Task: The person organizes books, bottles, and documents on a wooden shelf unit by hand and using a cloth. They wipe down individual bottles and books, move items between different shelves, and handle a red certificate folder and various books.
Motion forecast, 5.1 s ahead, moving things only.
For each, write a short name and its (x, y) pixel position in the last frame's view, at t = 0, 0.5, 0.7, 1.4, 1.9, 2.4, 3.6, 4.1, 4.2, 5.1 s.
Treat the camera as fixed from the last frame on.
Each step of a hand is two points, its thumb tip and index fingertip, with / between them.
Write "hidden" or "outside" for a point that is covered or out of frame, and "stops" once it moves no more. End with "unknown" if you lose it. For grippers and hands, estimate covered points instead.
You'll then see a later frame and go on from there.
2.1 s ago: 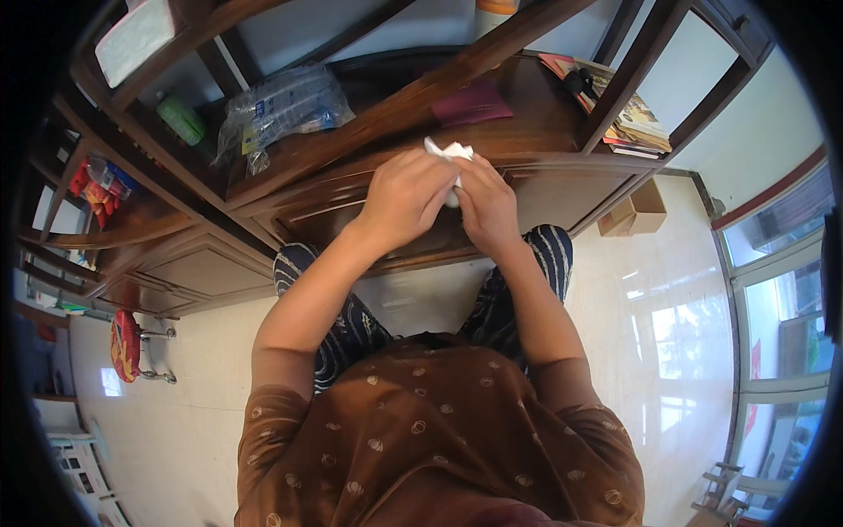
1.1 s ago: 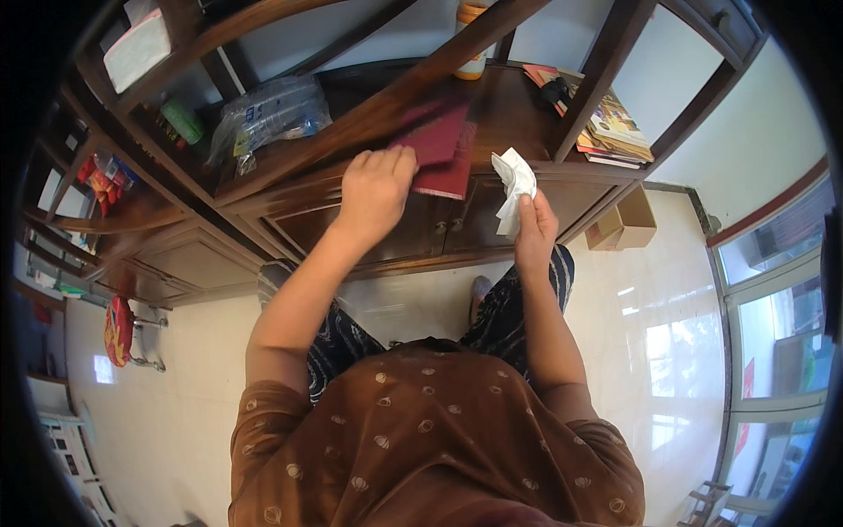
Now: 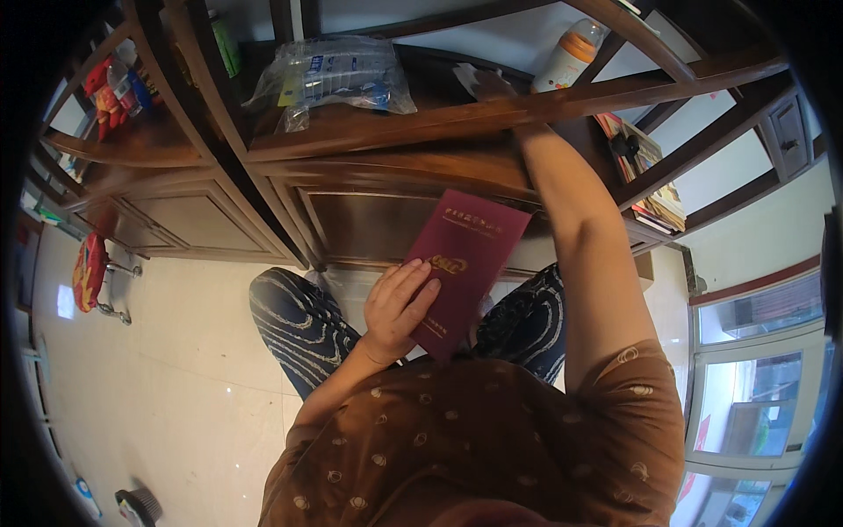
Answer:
white wiping cloth: (469, 78) (495, 152) (542, 161) (555, 249) (556, 264) (600, 271) (613, 286) (611, 283) (609, 279) (658, 249)
maroon booklet: (457, 267) (446, 258) (477, 254) (478, 115) (461, 128) (482, 121) stops
white and orange bottle: (569, 59) (569, 59) (569, 59) (569, 59) (569, 59) (569, 59) (487, 51) (457, 33) (458, 32) (511, 59)
black strap: (623, 145) (623, 145) (623, 145) (623, 145) (623, 145) hidden hidden hidden hidden (649, 160)
left hand: (430, 304)/(438, 281) (419, 290)/(421, 270) (447, 279)/(452, 255) (450, 117)/(464, 96) (531, 159)/(516, 109) (621, 168)/(603, 135) (500, 63)/(465, 37) (473, 47)/(438, 24) (478, 48)/(439, 24) (660, 187)/(642, 171)
right hand: (473, 102)/(467, 90) (514, 169)/(500, 149) (554, 180)/(549, 160) (568, 274)/(568, 249) (568, 281)/(564, 262) (606, 290)/(605, 270) (622, 301)/(619, 283) (619, 300)/(616, 281) (619, 297)/(616, 277) (669, 249)/(665, 233)

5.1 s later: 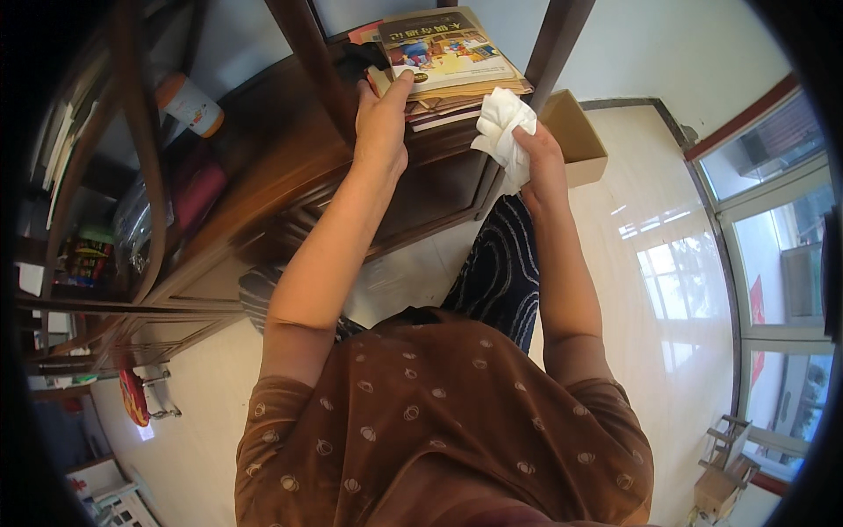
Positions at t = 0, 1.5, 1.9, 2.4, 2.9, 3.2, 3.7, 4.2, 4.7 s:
white wiping cloth: (504, 134) (523, 203) (518, 282) (531, 322) (528, 291) (509, 117) (326, 103) (358, 42) (448, 69)
illustrated storybook: (445, 51) (463, 96) (490, 201) (486, 279) (478, 280) stops
bunch of tan envelopes: (454, 96) (479, 158) (472, 108) (496, 312) (506, 259) stops
white lettered booklet bundle: (445, 119) (471, 189) (486, 270) (493, 324) hidden hidden hidden hidden hidden
black strap: (360, 61) (364, 102) (405, 213) (438, 288) (459, 248) stops
tan and red paper folders: (369, 34) (352, 63) (405, 129) (427, 269) (482, 236) stops
red certificate folder: hidden hidden (421, 79) (416, 271) (489, 220) stops
left hand: (408, 71)/(394, 67) (454, 151)/(443, 138) (480, 242)/(457, 214) (477, 292)/(476, 289) (478, 278)/(466, 259) (475, 185)/(474, 172) (406, 161)/(366, 124) (394, 159)/(375, 121) (391, 167)/(376, 127)
right hand: (517, 125)/(511, 105) (532, 190)/(516, 169) (521, 269)/(513, 247) (535, 315)/(528, 308) (536, 291)/(530, 280) (539, 138)/(528, 111) (332, 110)/(313, 100) (379, 46)/(376, 35) (460, 76)/(462, 71)

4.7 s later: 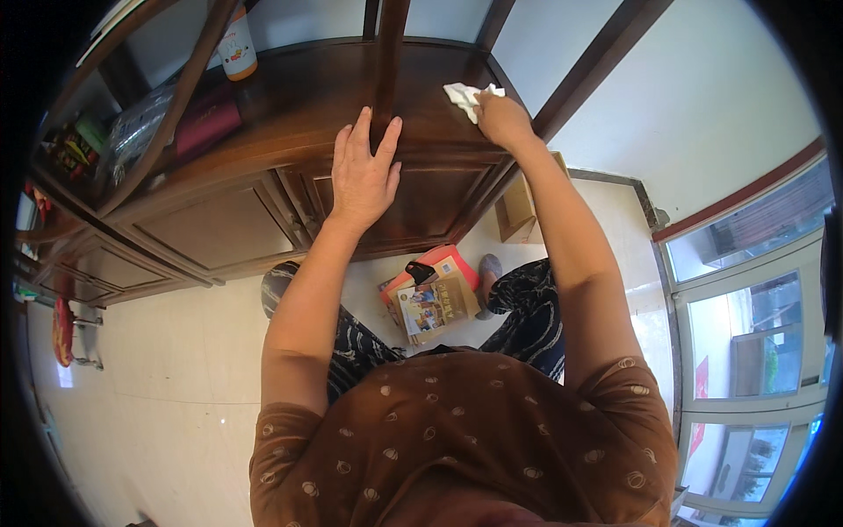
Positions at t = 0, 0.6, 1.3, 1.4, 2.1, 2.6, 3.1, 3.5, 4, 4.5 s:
white wiping cloth: (469, 99) (410, 124) (414, 229) (387, 200) (276, 89) (276, 104) stops
illustrated storybook: (432, 306) (432, 306) (432, 306) (432, 306) (424, 314) (420, 314) (415, 294) (429, 246) (450, 245) (477, 80)
left hand: (396, 164)/(401, 119) (382, 185)/(369, 147) (398, 229)/(395, 220) (363, 208)/(359, 194) (267, 109)/(255, 93) (403, 286)/(390, 261) (428, 307)/(427, 323) (409, 256)/(408, 248) (439, 253)/(428, 227) (456, 116)/(432, 72)
right hand: (478, 107)/(481, 104) (419, 130)/(421, 127) (436, 223)/(420, 214) (447, 235)/(432, 231) (449, 309)/(462, 308) (445, 316)/(464, 310) (436, 293)/(433, 293) (464, 276)/(458, 262) (489, 263)/(484, 244) (513, 107)/(518, 97)

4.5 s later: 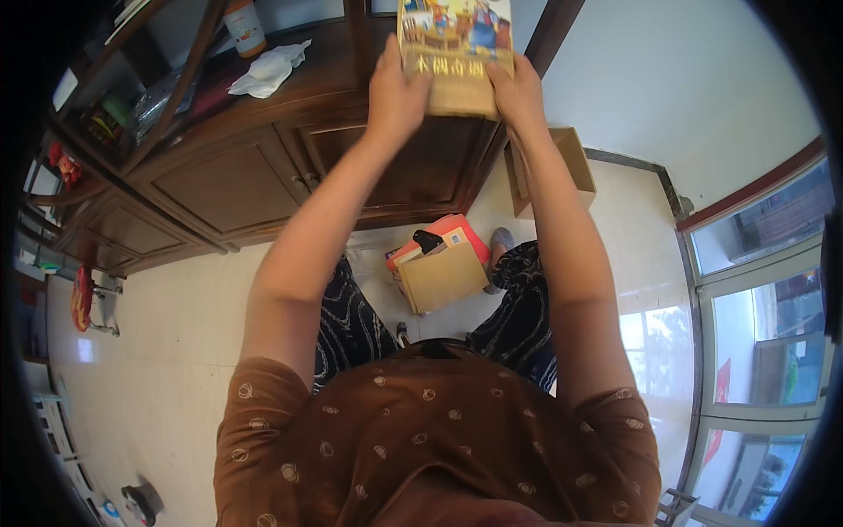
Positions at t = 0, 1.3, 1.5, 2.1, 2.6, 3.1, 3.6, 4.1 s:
illustrated storybook: (454, 42) hidden hidden hidden (430, 67) stops
bunch of tan envelopes: (443, 277) (447, 274) (448, 278) (445, 283) (450, 240) (462, 43) (474, 65) hidden
left hand: (433, 75)/(409, 37) (416, 274)/(414, 258) (418, 279)/(414, 256) (422, 285)/(412, 285) (423, 250)/(421, 245) (420, 68)/(398, 35) (458, 85)/(429, 64) (450, 63)/(435, 48)
right hand: (493, 65)/(502, 57) (451, 295)/(452, 302) (448, 291)/(445, 298) (452, 285)/(457, 285) (466, 261)/(467, 244) (496, 69)/(499, 47) (481, 56)/(486, 50) (454, 299)/(459, 303)

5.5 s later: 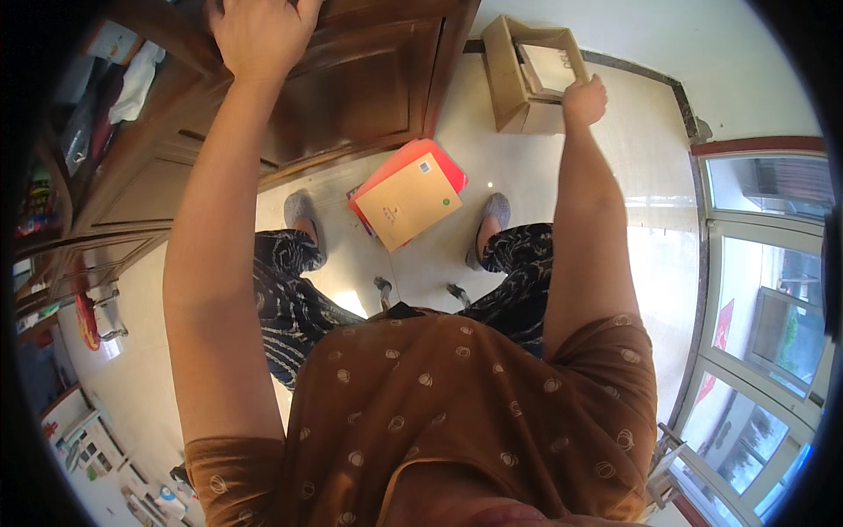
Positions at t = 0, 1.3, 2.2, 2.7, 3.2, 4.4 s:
tan and red paper folders: (407, 200) (409, 200) (406, 223) (373, 221) outside hidden
red certificate folder: (443, 158) (443, 158) (443, 158) (443, 158) (443, 158) (424, 196)
left hand: outside (399, 245)/(400, 221) (378, 210)/(380, 186) (348, 218)/(343, 193) outside (389, 190)/(381, 175)
right hand: (578, 81)/(591, 79) (425, 212)/(427, 207) (454, 205)/(454, 186) (431, 228)/(440, 206) outside (449, 218)/(454, 213)

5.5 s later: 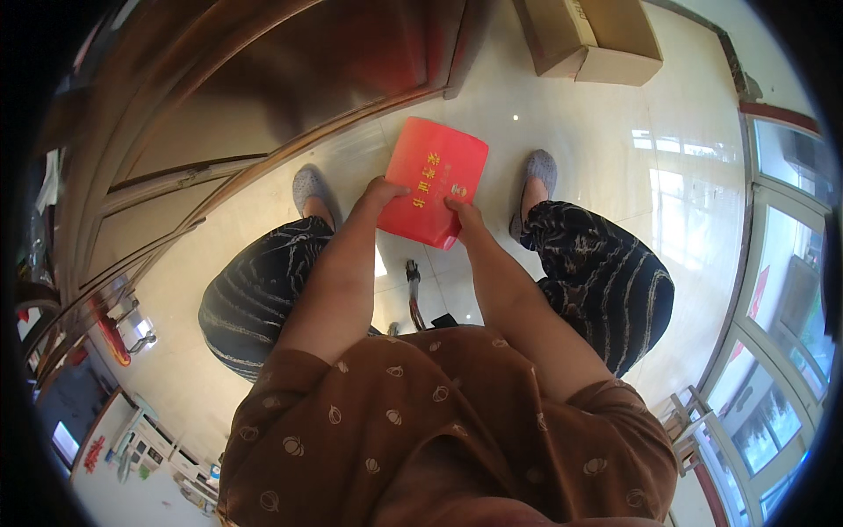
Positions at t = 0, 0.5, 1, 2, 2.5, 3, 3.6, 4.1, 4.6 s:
red certificate folder: (432, 182) (430, 178) (424, 198) hidden hidden hidden hidden hidden hidden
left hand: (410, 190)/(407, 183) (409, 184)/(409, 175) (399, 210)/(395, 182) unknown
right hand: (447, 196)/(449, 192) (447, 191)/(446, 187) (456, 212)/(451, 194) unknown

